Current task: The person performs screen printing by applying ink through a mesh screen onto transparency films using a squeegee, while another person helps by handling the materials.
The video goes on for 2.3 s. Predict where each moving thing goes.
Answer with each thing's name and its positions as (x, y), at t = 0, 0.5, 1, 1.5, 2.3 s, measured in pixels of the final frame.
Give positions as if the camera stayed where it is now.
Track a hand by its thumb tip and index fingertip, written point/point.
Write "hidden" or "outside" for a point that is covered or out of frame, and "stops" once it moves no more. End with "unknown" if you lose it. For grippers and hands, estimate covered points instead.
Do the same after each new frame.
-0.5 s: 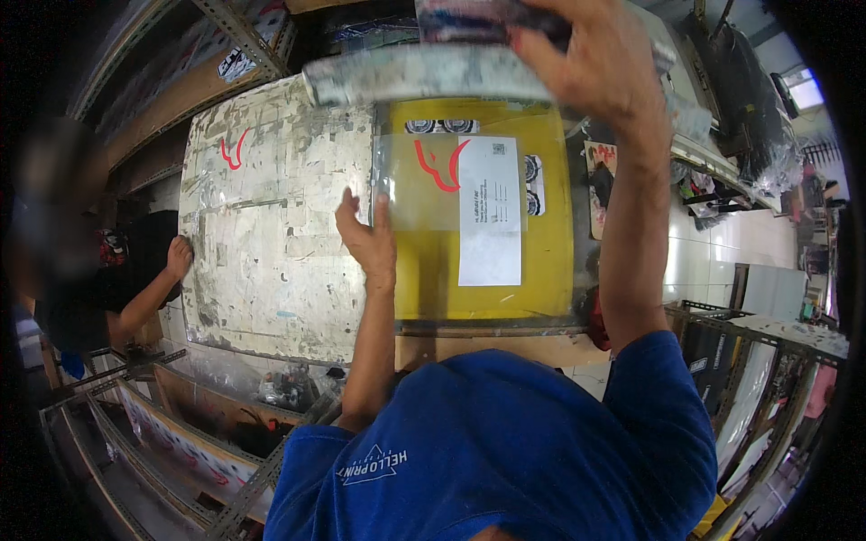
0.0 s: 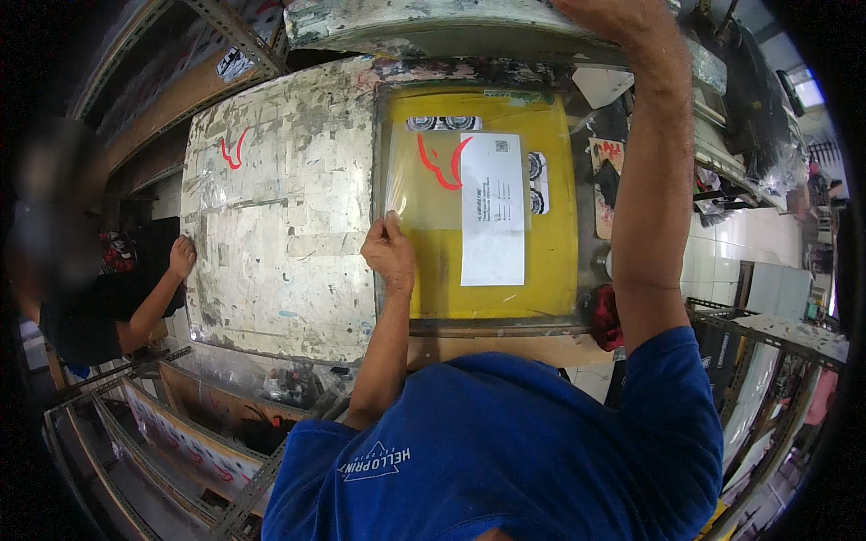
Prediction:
transparent film with red print: (453, 180) (316, 236) (270, 258) (270, 258) hidden
transparent film with red print: (241, 165) (241, 165) (236, 164) (274, 176) (444, 179)
left hand: (392, 213)/(393, 221) (275, 283)/(276, 282) (286, 171)/(271, 164) (317, 175)/(317, 174) (498, 218)/(494, 179)

